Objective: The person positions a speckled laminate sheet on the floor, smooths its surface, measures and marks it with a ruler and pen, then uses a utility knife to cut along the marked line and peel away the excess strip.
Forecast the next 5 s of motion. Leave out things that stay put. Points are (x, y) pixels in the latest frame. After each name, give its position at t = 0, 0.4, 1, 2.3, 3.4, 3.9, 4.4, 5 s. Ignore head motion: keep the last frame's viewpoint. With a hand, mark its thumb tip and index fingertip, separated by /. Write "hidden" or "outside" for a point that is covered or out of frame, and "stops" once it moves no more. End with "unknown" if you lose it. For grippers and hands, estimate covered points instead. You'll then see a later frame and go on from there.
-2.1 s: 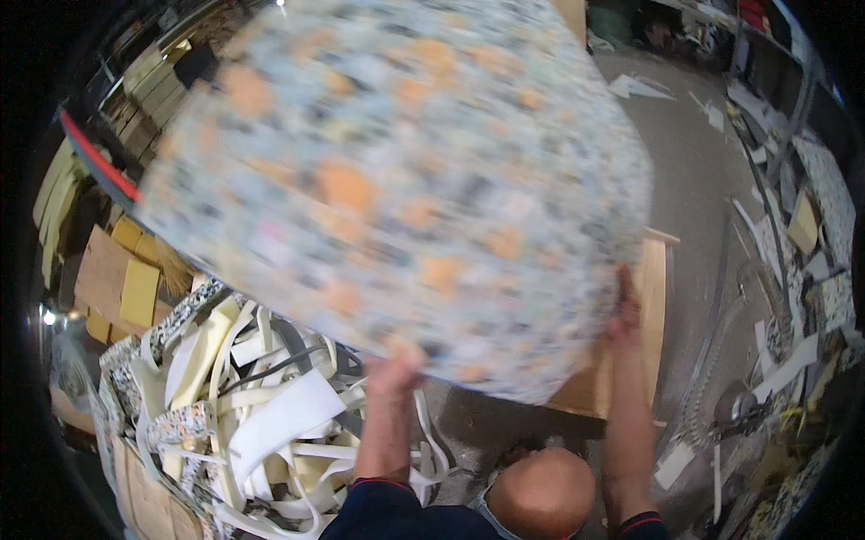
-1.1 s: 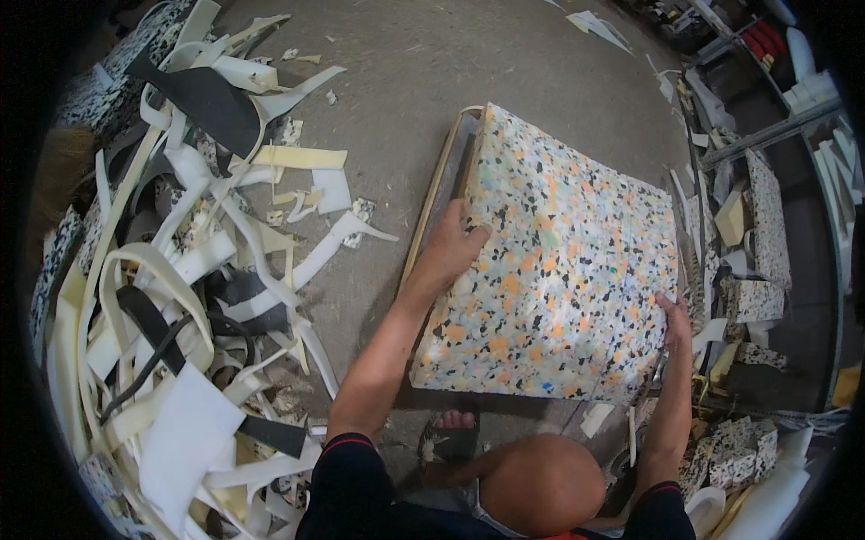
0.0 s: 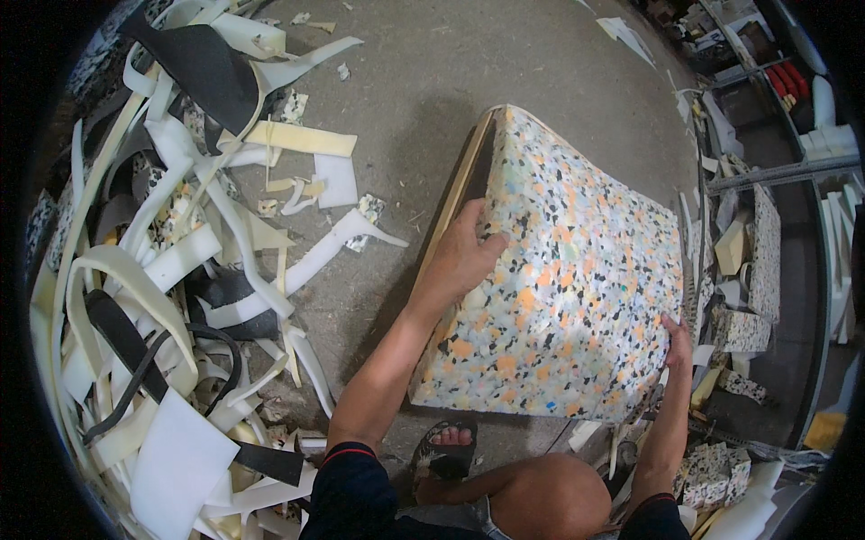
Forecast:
speckled foam sheet: (568, 281) (571, 278) (568, 278) (566, 292) (562, 285) (573, 280) (571, 271) (560, 262)
left hand: (502, 235)/(489, 211) (501, 233)/(488, 207) (495, 233)/(485, 210) (507, 219)/(481, 193) (512, 218)/(487, 191) (507, 244)/(480, 225) (489, 282)/(460, 264) (485, 286)/(458, 272)
right hand: (663, 313)/(667, 309) (664, 313)/(667, 305) (662, 313)/(665, 306) (674, 300)/(680, 298) (670, 300)/(683, 294) (662, 312)/(683, 303) (654, 316)/(659, 311) (526, 141)/(544, 115)

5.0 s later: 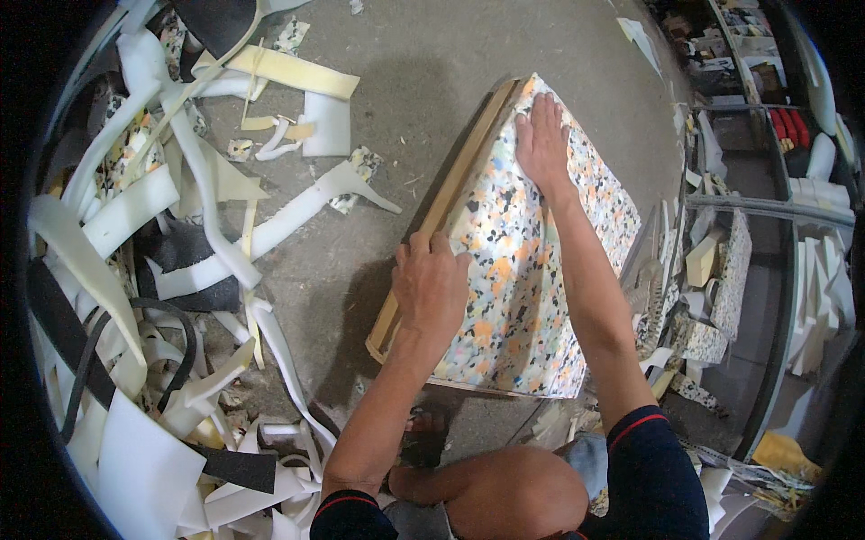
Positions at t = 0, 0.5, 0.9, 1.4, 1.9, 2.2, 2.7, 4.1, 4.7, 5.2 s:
speckled foam sheet: (541, 243) (519, 264) (500, 263) (523, 286) (552, 261) (523, 255) (514, 248) (523, 249) stops
left hand: (465, 258)/(439, 241) (308, 281)/(316, 271) (406, 373)/(376, 357) (387, 348)/(362, 336) (503, 219)/(490, 182) (540, 190)/(539, 153) (583, 191)/(589, 171) (600, 205)/(602, 196) (600, 210)/(599, 195) (599, 218)/(598, 201)
right hand: (524, 120)/(544, 97) (496, 159)/(513, 120) (425, 338)/(455, 263) (401, 338)/(426, 267) (449, 315)/(479, 260) (574, 208)/(596, 194) (596, 181)/(597, 178) (604, 232)/(601, 245) (602, 230)/(595, 242) (601, 232)/(593, 245)

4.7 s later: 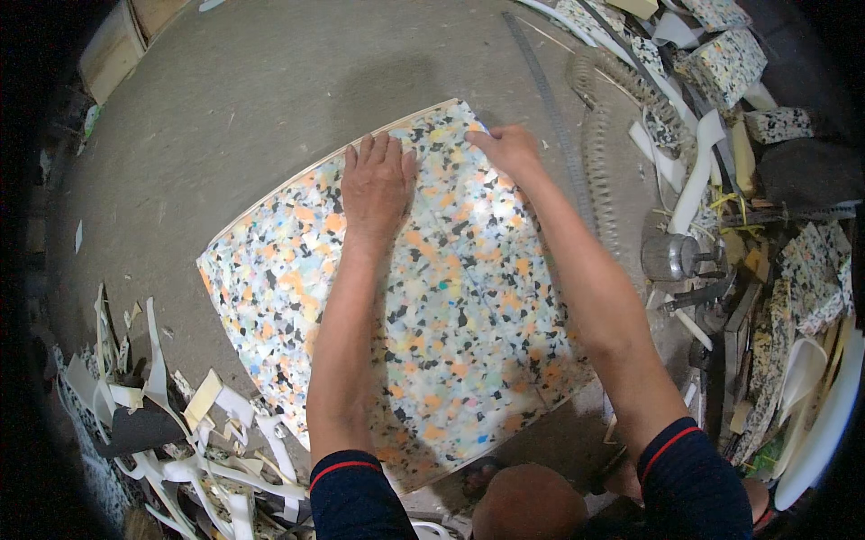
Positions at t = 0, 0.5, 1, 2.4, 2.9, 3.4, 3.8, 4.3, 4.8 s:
speckled foam sheet: (403, 290) (400, 293) (390, 296) (388, 301) (382, 310) (403, 346) (413, 355) (445, 345) (441, 343)
left hand: (410, 155)/(393, 141) (420, 163)/(402, 145) (397, 197)/(360, 168) (329, 197)/(315, 183) (345, 213)/(318, 182) (331, 233)/(313, 194) (518, 378)/(509, 337) (546, 380)/(547, 343) (547, 377)/(551, 341)
right hand: (464, 139)/(487, 143) (466, 140)/(485, 154) (449, 150)/(463, 122) (380, 201)/(365, 163) (370, 194)/(363, 154) (428, 220)/(423, 165) (560, 346)/(561, 315) (555, 338)/(559, 302) (559, 344)/(558, 299)

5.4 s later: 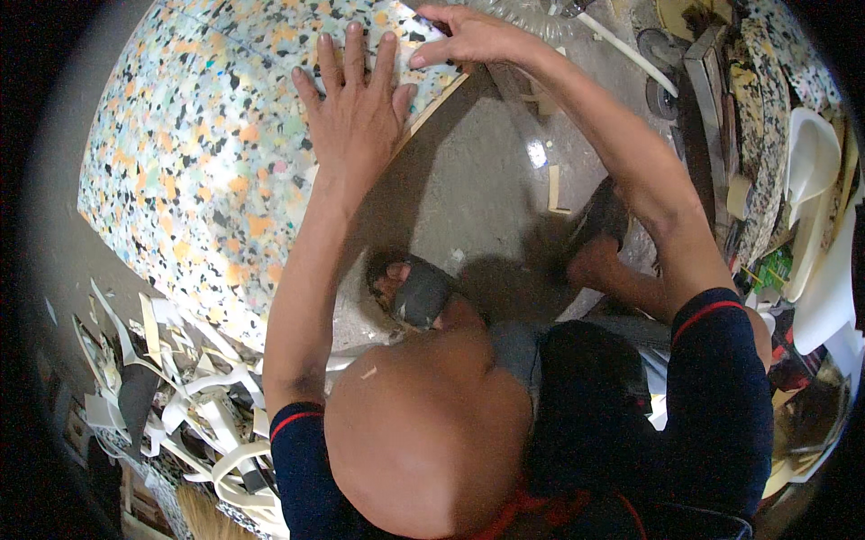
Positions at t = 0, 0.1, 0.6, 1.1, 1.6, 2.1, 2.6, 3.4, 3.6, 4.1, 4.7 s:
speckled foam sheet: (243, 138) (241, 136) (220, 156) (235, 164) (237, 162) (223, 156) (209, 155) (243, 145) (244, 137) (242, 146) (248, 158)
wooden seat frame: (435, 108) (435, 108) (435, 108) (435, 108) (435, 108) (435, 108) (435, 108) (435, 108) (373, 193) (394, 240) (331, 291)
left hand: (406, 84)/(391, 36) (408, 87)/(398, 38) (267, 142)/(237, 116) (303, 215)/(235, 199) (316, 221)/(248, 193) (256, 249)/(210, 265) (243, 263)/(200, 278) (233, 273)/(194, 290) (233, 268)/(194, 281) (334, 256)/(272, 219) (420, 210)/(346, 158)
right hand: (409, 65)/(408, 36) (417, 70)/(416, 45) (284, 50)/outside (311, 213)/(256, 158) (341, 207)/(260, 172) (259, 200)/(219, 147) (201, 204)/(168, 123) (397, 39)/(414, 20) (422, 69)/(424, 74) (421, 193)/(415, 174) (428, 193)/(424, 178)

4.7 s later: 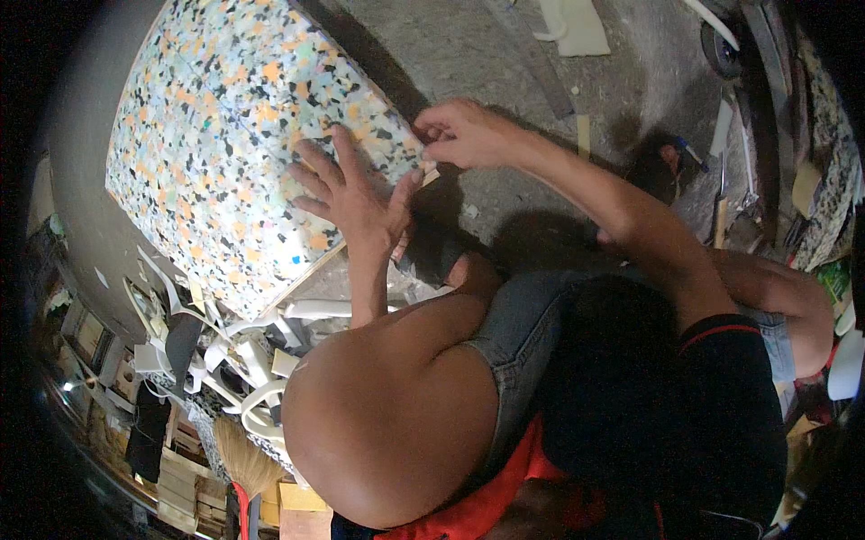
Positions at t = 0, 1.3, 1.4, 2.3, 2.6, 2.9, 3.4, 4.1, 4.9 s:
speckled foam sheet: (241, 151) (210, 145) (215, 141) (215, 141) (212, 142) (217, 140) (217, 142) (221, 140) (212, 131)
wooden seat frame: (318, 267) (167, 47) stops
left hand: (419, 177)/(337, 133) (277, 94)/(229, 89) (274, 92)/(226, 90) (197, 39)/(183, 33) (189, 44)/(168, 41) (191, 40)/(168, 33) (180, 61)/(157, 57) (165, 78)/(146, 86) (188, 40)/(178, 24)
right hand: (423, 161)/(424, 142) (203, 47)/outside (205, 42)/outside (208, 33)/(190, 18) (202, 33)/(185, 13) (201, 31)/(188, 3) (209, 27)/outside (210, 28)/outside (212, 25)/outside

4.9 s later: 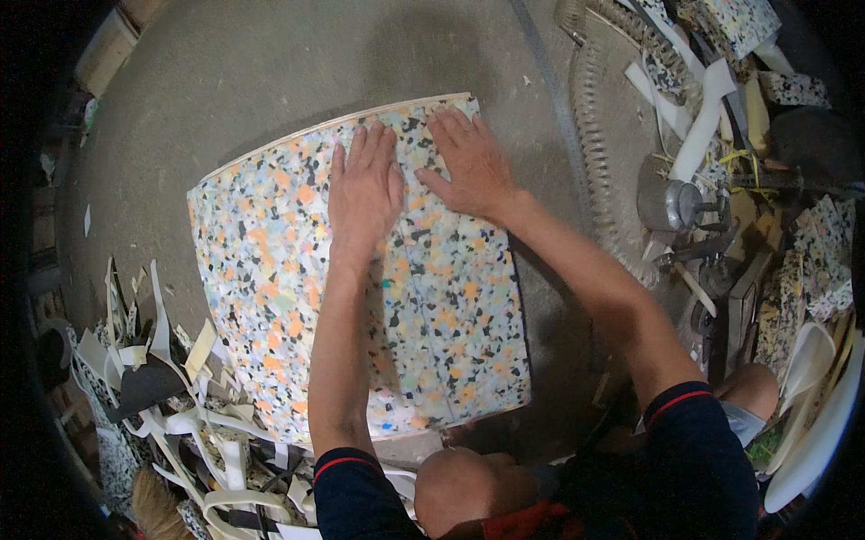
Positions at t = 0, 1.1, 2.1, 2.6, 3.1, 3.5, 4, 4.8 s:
speckled foam sheet: (362, 270) (359, 269) (344, 291) (336, 285) (337, 284) (335, 288) (352, 277) (352, 283)
right hand: (419, 172)/(436, 118) (440, 168)/(441, 113) (407, 171)/(409, 123) (281, 212)/(253, 183) (272, 204)/(243, 176) (259, 207)/(238, 180) (268, 208)/(252, 173) (306, 212)/(303, 147)

